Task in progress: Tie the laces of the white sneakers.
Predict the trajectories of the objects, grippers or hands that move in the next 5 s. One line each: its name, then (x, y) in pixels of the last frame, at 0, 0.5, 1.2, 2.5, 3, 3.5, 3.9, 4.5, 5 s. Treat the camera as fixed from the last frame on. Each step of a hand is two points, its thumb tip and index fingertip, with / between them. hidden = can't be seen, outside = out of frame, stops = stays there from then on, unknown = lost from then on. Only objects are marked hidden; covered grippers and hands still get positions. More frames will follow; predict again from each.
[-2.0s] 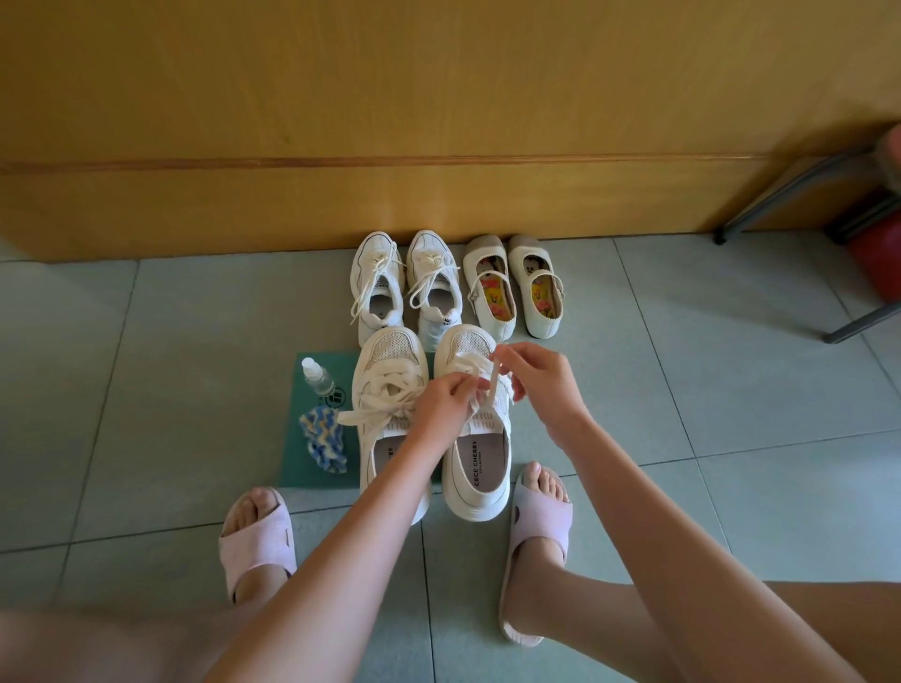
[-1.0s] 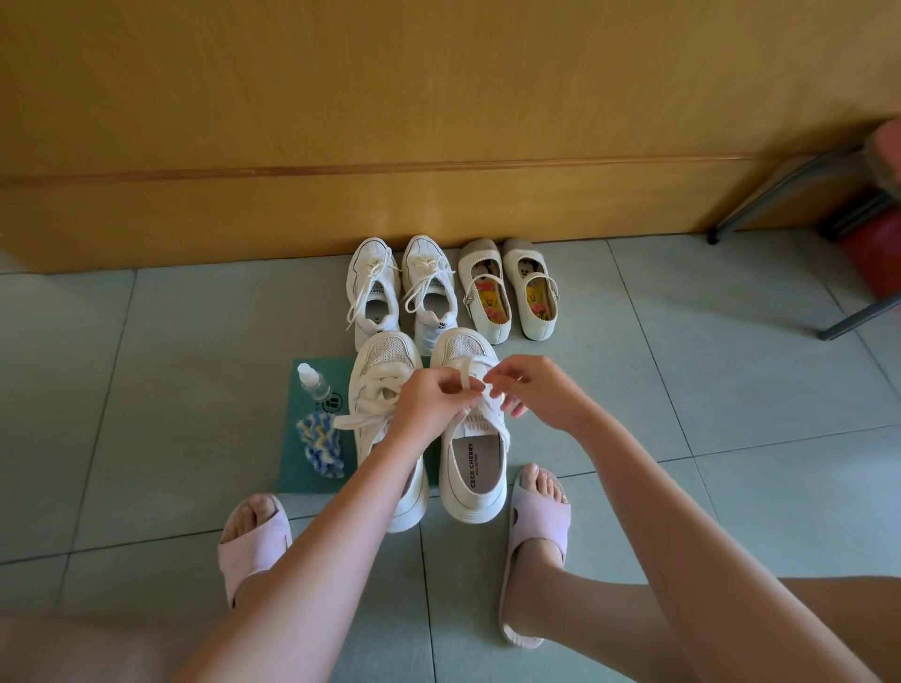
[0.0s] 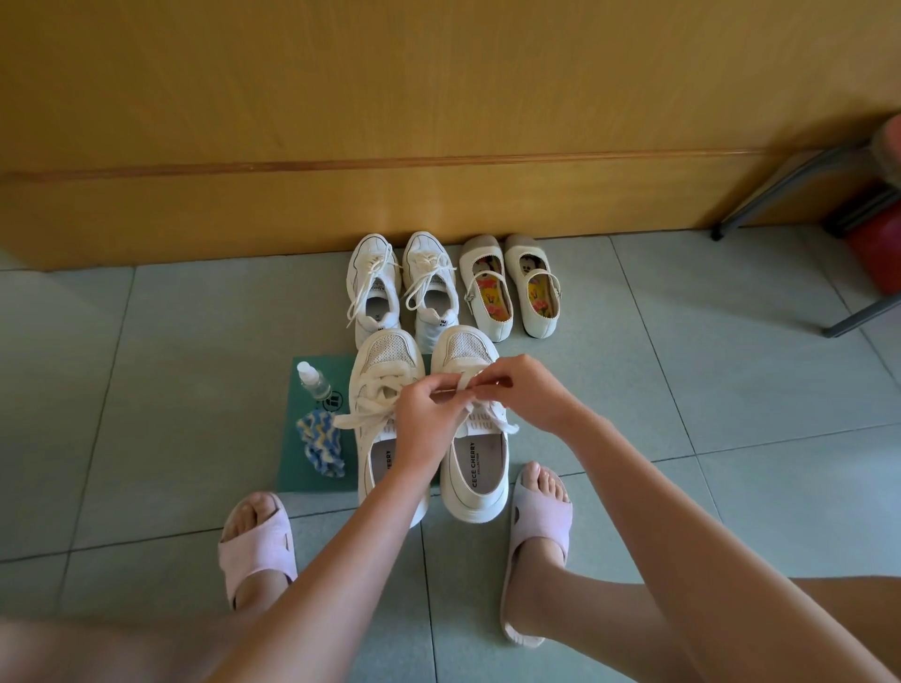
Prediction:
left hand: (479, 385)/(473, 380) (479, 388)/(471, 385) (481, 387)/(474, 379) (455, 398)/(448, 406) (460, 350)/(483, 360) (489, 383)/(493, 388) (498, 385)/(490, 393) (477, 368)/(488, 389) (476, 382)/(481, 376)
right hand: (474, 390)/(469, 390) (516, 367)/(514, 363) (488, 392)/(484, 385) (503, 405)/(509, 399) (489, 403)/(498, 399) (475, 372)/(482, 372) (467, 368)/(478, 371) (484, 385)/(493, 384) (481, 394)/(484, 392)

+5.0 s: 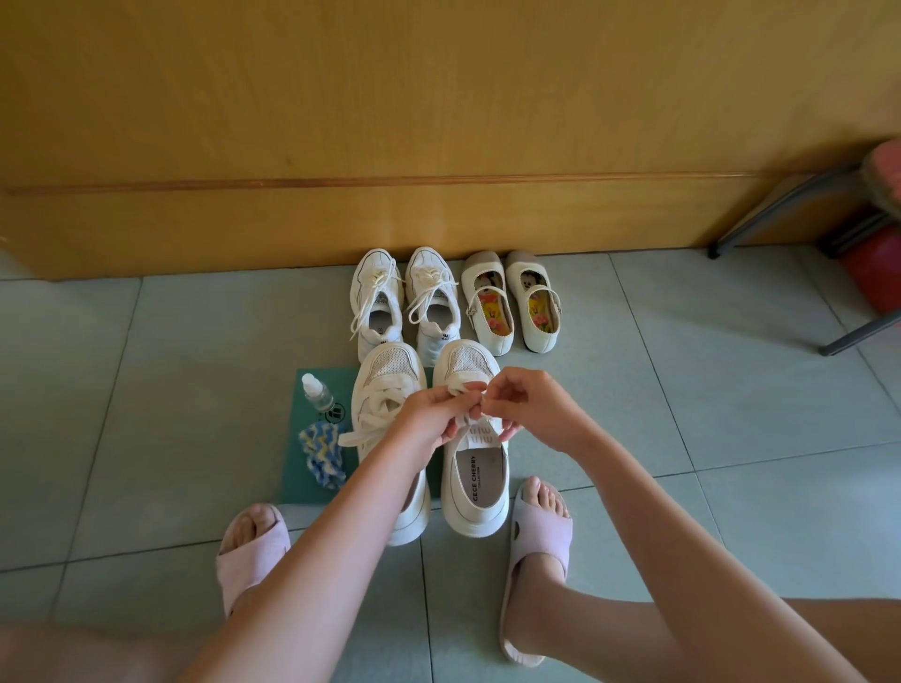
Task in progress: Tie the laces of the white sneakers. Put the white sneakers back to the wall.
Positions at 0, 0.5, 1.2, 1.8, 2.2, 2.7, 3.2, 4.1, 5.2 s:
left hand: (478, 396)/(483, 389) (486, 408)/(485, 397) (474, 406)/(484, 392) (475, 412)/(488, 393) (474, 400)/(484, 383) (445, 405)/(453, 413) (440, 399)/(447, 412) (419, 405)/(436, 412) (436, 439)/(359, 404)
right hand: (483, 407)/(486, 406) (476, 397)/(484, 418) (479, 398)/(487, 423) (491, 404)/(475, 399) (496, 400)/(485, 400) (521, 413)/(521, 427) (503, 416)/(505, 422) (520, 415)/(516, 427) (446, 432)/(500, 411)

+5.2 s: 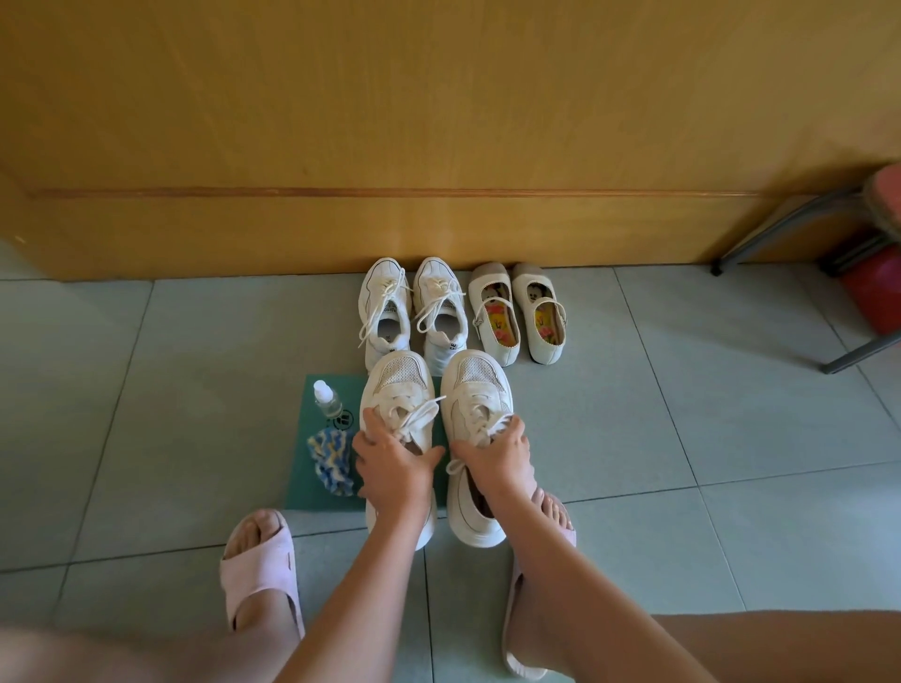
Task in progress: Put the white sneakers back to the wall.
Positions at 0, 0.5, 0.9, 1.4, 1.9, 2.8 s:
white mesh sneaker (left foot): (400, 444) (409, 421) (343, 296) (216, 249) (238, 294) (262, 320)
white mesh sneaker (right foot): (477, 445) (490, 435) (447, 317) (326, 259) (317, 293) (320, 319)
left hand: (444, 448)/(368, 411) (434, 427)/(378, 389) (369, 302)/(307, 257) (244, 246)/(190, 214) (263, 290)/(210, 268) (285, 319)/(244, 297)
right hand: (454, 441)/(507, 421) (494, 427)/(511, 428) (451, 307)/(476, 308) (325, 246)/(349, 243) (320, 282)/(339, 277) (318, 307)/(341, 307)

